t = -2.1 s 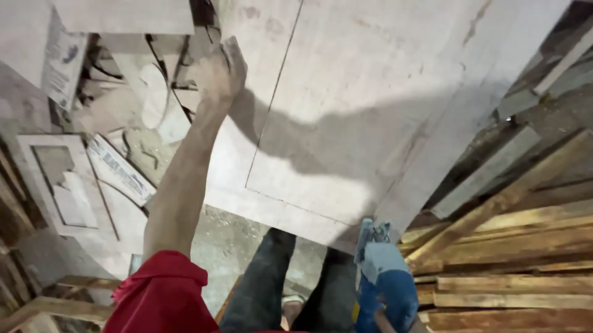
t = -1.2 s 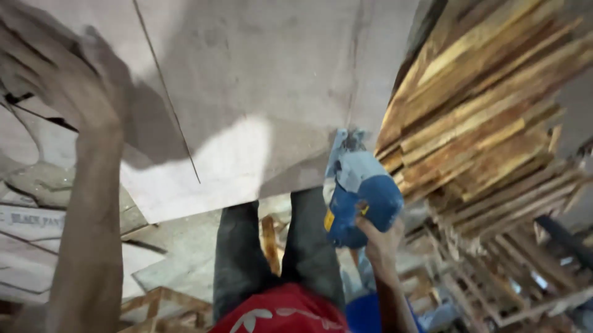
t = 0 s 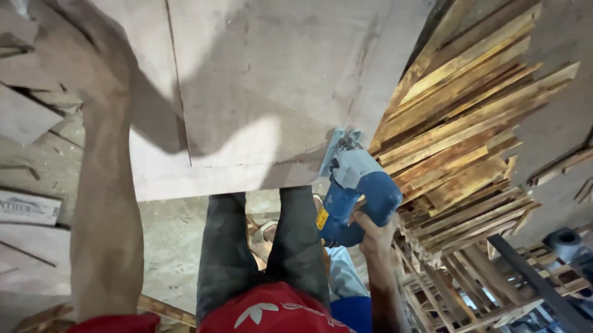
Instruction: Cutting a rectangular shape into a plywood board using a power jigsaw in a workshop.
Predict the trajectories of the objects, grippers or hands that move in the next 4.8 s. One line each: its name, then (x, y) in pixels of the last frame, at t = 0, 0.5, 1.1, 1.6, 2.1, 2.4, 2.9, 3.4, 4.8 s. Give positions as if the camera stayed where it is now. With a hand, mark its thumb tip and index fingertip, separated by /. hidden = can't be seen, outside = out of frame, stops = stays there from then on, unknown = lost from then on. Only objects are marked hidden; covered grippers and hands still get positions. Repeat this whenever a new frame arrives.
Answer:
blue power jigsaw: (357, 190) (358, 186) (356, 165) (373, 141) (371, 116) (368, 106) (375, 89) (385, 68) (385, 67)
plywood board with rectangular outline: (264, 51) (262, 36) (264, 7) outside outside outside outside outside (251, 15)
left hand: outside/(61, 1) (72, 6)/(73, 11) (88, 14)/(93, 22) (90, 10)/(101, 22) (100, 13)/(107, 23) (99, 13)/(106, 24) (114, 11)/(123, 30) (118, 6)/(126, 29) (101, 17)/(112, 29)
right hand: (358, 214)/(363, 203) (365, 207)/(370, 195) (370, 191)/(374, 179) (389, 173)/(395, 160) (393, 156)/(398, 143) (396, 149)/(401, 134) (406, 133)/(412, 119) (419, 112)/(421, 97) (432, 98)/(424, 85)

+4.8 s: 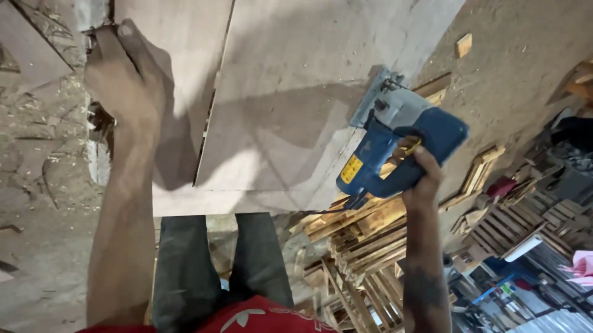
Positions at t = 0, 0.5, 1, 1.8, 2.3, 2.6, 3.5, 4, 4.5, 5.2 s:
blue power jigsaw: (403, 137) (406, 141) (406, 141) (409, 96) (414, 81) (424, 70) (441, 32) (454, 4) outside outside
plywood board with rectangular outline: (278, 60) (265, 81) (275, 54) outside outside outside outside outside outside outside
left hand: (123, 37)/(127, 47) (104, 45)/(110, 50) unknown
right hand: (417, 153)/(410, 140) (324, 211)/(327, 206) (378, 188)/(394, 172) (418, 110)/(422, 100) (422, 105)/(424, 94) (430, 98)/(434, 86) (446, 59)/(449, 52) (466, 24)/(467, 18) outside outside

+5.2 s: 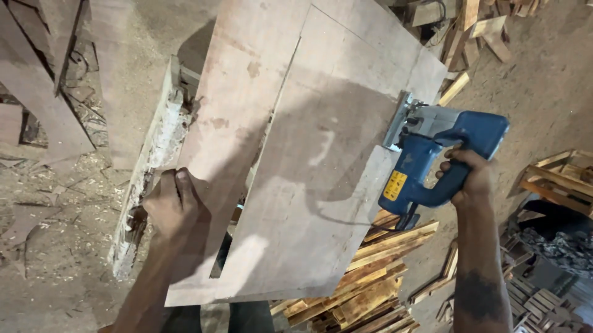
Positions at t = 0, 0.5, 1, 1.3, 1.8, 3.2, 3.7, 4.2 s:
blue power jigsaw: (441, 153) (444, 142) (451, 137) (460, 139) (490, 267) (297, 317) (292, 297) (265, 324)
plywood board with rectangular outline: (306, 143) (302, 152) (300, 153) (305, 148) (299, 165) hidden hidden (179, 106)
left hand: (180, 173)/(179, 180) (183, 176)/(180, 180) (180, 177)/(185, 185) (181, 170)/(179, 174) (172, 171)/(162, 175) unknown
right hand: (455, 153)/(456, 148) (466, 141)/(464, 136) (473, 133)/(466, 126) (480, 136)/(476, 128) (507, 298)/(511, 280) (301, 312)/(304, 303) (291, 318)/(297, 312) outside

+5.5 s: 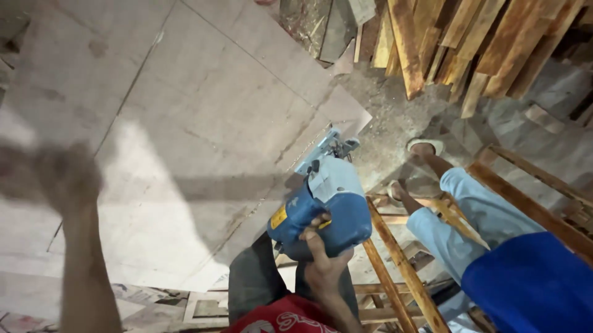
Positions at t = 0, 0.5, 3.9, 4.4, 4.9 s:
blue power jigsaw: (324, 202) (330, 196) (334, 91) (333, 82) (314, 62)
plywood board with rectangular outline: (171, 134) (180, 139) hidden hidden (216, 111)
left hand: (32, 181)/outside (50, 247)/(41, 269) unknown
right hand: (310, 233)/(323, 215) (320, 222)/(333, 205) (353, 121)/(350, 117) (351, 115)/(350, 111) (333, 93)/(329, 86)

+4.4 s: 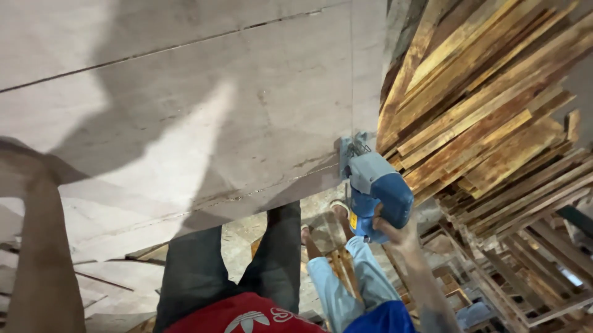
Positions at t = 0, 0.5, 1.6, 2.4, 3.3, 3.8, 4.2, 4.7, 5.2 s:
blue power jigsaw: (375, 187) (380, 173) (388, 156) (394, 140) (401, 122) (403, 110) (400, 99) (400, 95) (398, 102)
plywood board with rectangular outline: hidden (208, 101) (215, 104) (208, 111) (206, 121) (205, 120) (204, 120) (193, 120) (179, 119)
right hand: (377, 221)/(378, 218) (383, 207)/(383, 201) (392, 189)/(392, 179) (402, 174)/(402, 158) (414, 153)/(412, 142) (416, 140)/(415, 119) (414, 132)/(411, 109) (408, 119)/(405, 94) (405, 131)/(407, 95)

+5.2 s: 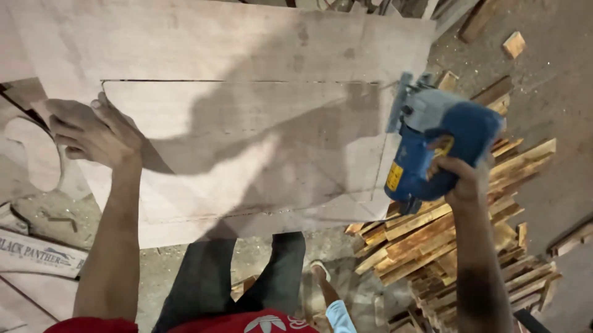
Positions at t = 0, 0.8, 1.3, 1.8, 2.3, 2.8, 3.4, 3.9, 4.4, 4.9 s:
blue power jigsaw: (440, 139) (361, 276) (384, 253) (366, 234) (382, 155) (376, 135) (338, 107) (348, 116) (358, 122) (382, 133)
plywood board with rectangular outline: (243, 120) (251, 113) (289, 161) (340, 142) (281, 132) (296, 145) (303, 142) (304, 150) (304, 151) (303, 143)
left hand: (99, 101)/(52, 105) (143, 123)/(108, 111) (380, 308)/(374, 264) (352, 272)/(349, 236) (359, 182)/(370, 151) (355, 154)/(368, 128) (307, 135)/(320, 111) (323, 130)/(341, 107) (330, 148)/(350, 120) (366, 147)/(386, 121)
right hand: (445, 161)/(447, 135) (362, 305)/(366, 286) (344, 295)/(359, 282) (402, 246)/(417, 235) (360, 213)/(366, 208) (367, 221)/(374, 214) (379, 221)/(383, 214) (387, 220)/(382, 221) (387, 216)/(385, 222) (384, 213)/(381, 220)

